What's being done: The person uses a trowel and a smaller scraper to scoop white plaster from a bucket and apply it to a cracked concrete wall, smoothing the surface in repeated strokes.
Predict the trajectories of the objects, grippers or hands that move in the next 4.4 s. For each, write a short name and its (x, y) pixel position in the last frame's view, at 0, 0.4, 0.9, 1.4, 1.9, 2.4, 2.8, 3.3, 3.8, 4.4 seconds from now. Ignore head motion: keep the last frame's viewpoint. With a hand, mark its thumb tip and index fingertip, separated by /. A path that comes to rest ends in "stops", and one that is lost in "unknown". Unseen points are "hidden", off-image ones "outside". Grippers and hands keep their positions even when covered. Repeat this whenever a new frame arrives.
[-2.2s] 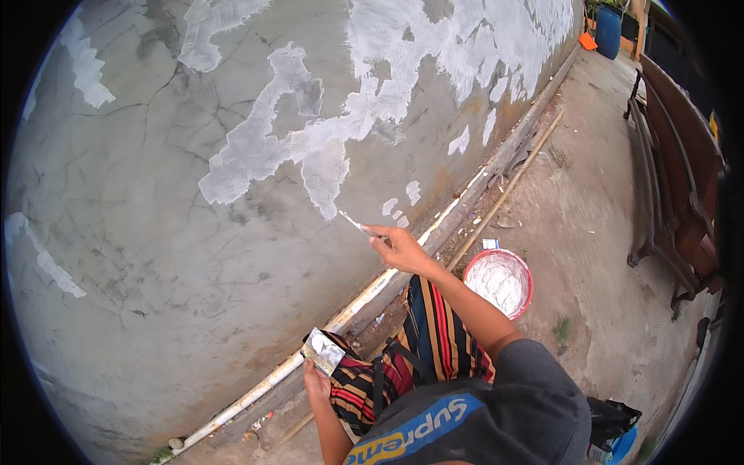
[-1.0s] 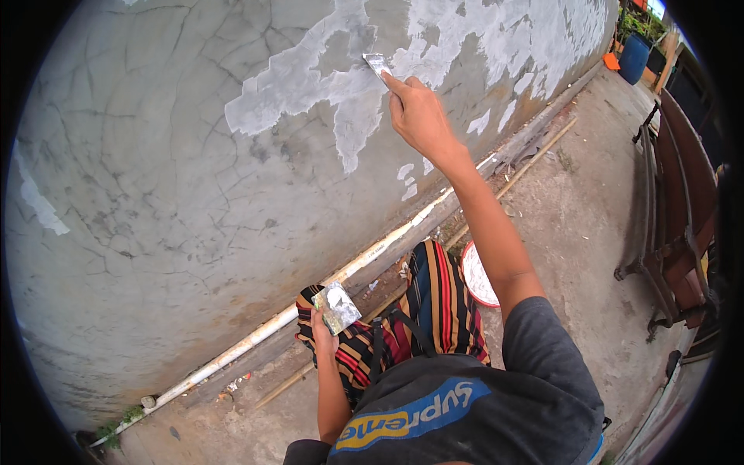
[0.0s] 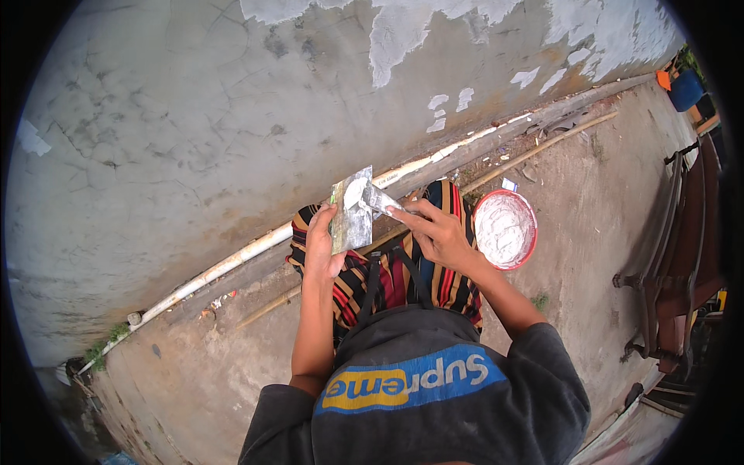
narrow putty knife with wooden handle: (391, 207) (404, 234) (406, 215) (425, 197) (402, 222) (428, 232) (413, 221) (444, 207) (351, 214) (336, 204)
wide flat metal scraper with green grip: (351, 210) (337, 209) (349, 223) (353, 218) (347, 217) (366, 220) (345, 212) (371, 219) (387, 228) (380, 202)
left hand: (331, 204)/(339, 198) (318, 203)/(326, 196) (331, 208)/(331, 206) (336, 209)/(344, 206) (332, 211)/(339, 208) (351, 210)/(361, 206) (320, 206)/(325, 194) (350, 216)/(357, 204) (366, 228)/(372, 215) (358, 216)/(358, 200)
right hand: (419, 229)/(390, 208) (431, 247)/(404, 232) (428, 221)/(414, 209) (424, 207)/(420, 187) (425, 225)/(402, 213) (433, 223)/(425, 243) (414, 232)/(410, 216) (448, 212)/(443, 197) (385, 241)/(381, 225) (390, 229)/(386, 214)

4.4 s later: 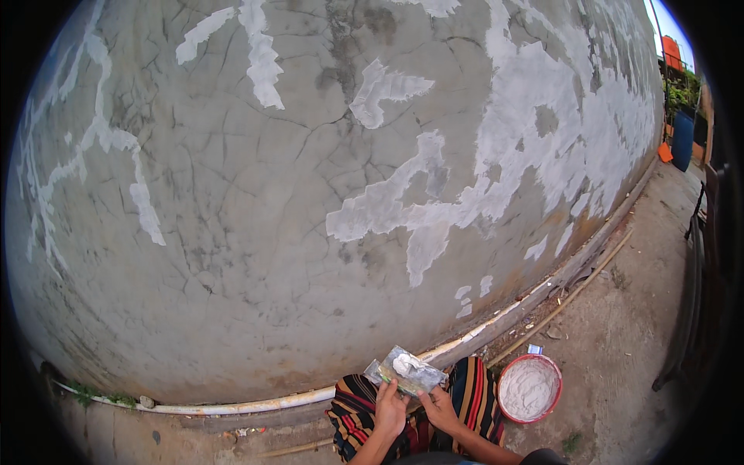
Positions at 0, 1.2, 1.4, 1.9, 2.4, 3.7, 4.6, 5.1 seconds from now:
narrow putty knife with wooden handle: (375, 372) (437, 373) (434, 371) (436, 375) (423, 387) (344, 38) (368, 296) (405, 324)
wide flat metal scraper with green grip: (412, 372) (378, 367) (379, 366) (384, 384) (379, 394) (379, 393) (362, 314) (362, 336)
left hand: (392, 381)/(393, 370) (367, 378)/(372, 370) (370, 377)/(374, 369) (371, 382)/(375, 380) (376, 376)/(370, 387) (358, 390)/(369, 388) (335, 316)/(348, 311) (341, 328)/(356, 327)
right hand: (418, 393)/(415, 381) (453, 383)/(443, 373) (450, 382)/(441, 372) (450, 382)/(443, 368) (431, 391)/(423, 381) (382, 71)/(378, 47) (410, 297)/(385, 282) (445, 337)/(413, 325)

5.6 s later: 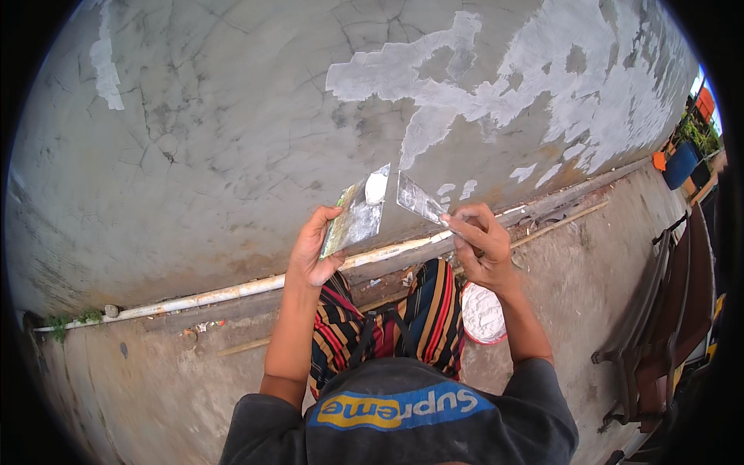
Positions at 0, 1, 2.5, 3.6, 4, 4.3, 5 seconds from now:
narrow putty knife with wooden handle: (436, 213) (469, 276) (502, 327) stops
wide flat metal scraper with green grip: (356, 212) (330, 222) (501, 167) outside outside outside outside
left hand: (332, 206)/(350, 206) (312, 217)/(327, 210) (391, 197)/(382, 176) unknown
right hand: (455, 240)/(439, 217) (473, 278)/(463, 286) (506, 175)/(501, 168) outside outside outside unknown

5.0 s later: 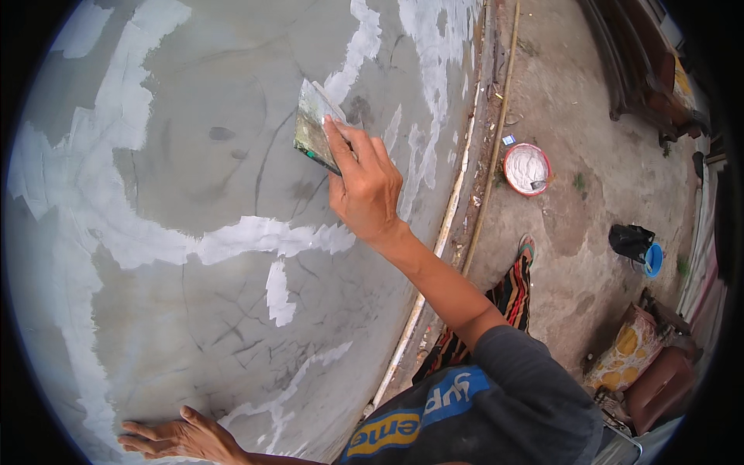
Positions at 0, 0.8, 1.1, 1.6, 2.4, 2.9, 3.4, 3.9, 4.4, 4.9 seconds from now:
wide flat metal scraper with green grip: (321, 126) (317, 181) (382, 119) (379, 141) (271, 110) (334, 57) outside (269, 60) (268, 81) (305, 26)
right hand: (344, 167)/(329, 124) (352, 176)/(343, 161) (393, 137)/(392, 126) (387, 162)/(383, 148) (298, 138)/(298, 112) (337, 78)/(346, 78) (356, 17)/(360, 24) (294, 68)/(296, 45) (296, 85)/(297, 74) (354, 49)/(312, 20)

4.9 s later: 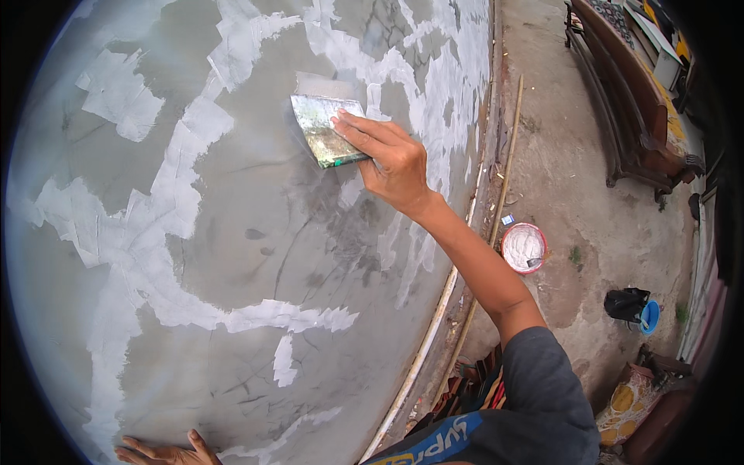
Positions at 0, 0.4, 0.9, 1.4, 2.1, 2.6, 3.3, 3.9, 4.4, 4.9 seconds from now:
wide flat metal scraper with green grip: (329, 129) (326, 82) (347, 112) (351, 130) (395, 70) (349, 156) (343, 174) (377, 129) (385, 94) (409, 72)
right hand: (368, 154)/(336, 128) (372, 107)/(340, 81) (379, 124)/(349, 109) (394, 119)/(355, 110) (416, 102)/(396, 69) (389, 153)/(365, 129) (380, 168)/(359, 155) (402, 131)/(391, 116) (398, 126)/(386, 95) (415, 83)/(412, 73)

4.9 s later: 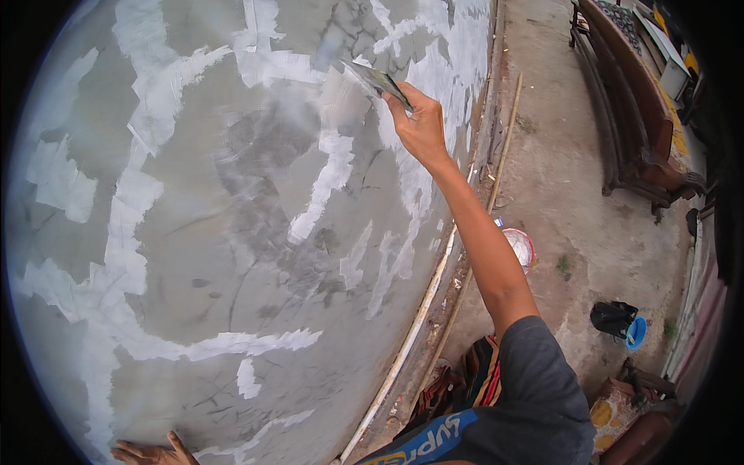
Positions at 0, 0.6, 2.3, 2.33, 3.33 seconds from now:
wide flat metal scraper with green grip: (379, 84) (380, 120) (345, 244) (352, 240) (336, 216)
right hand: (386, 96)/(383, 85) (385, 142)/(378, 130) (380, 238)/(365, 223) (384, 241)/(369, 226) (350, 246)/(342, 220)

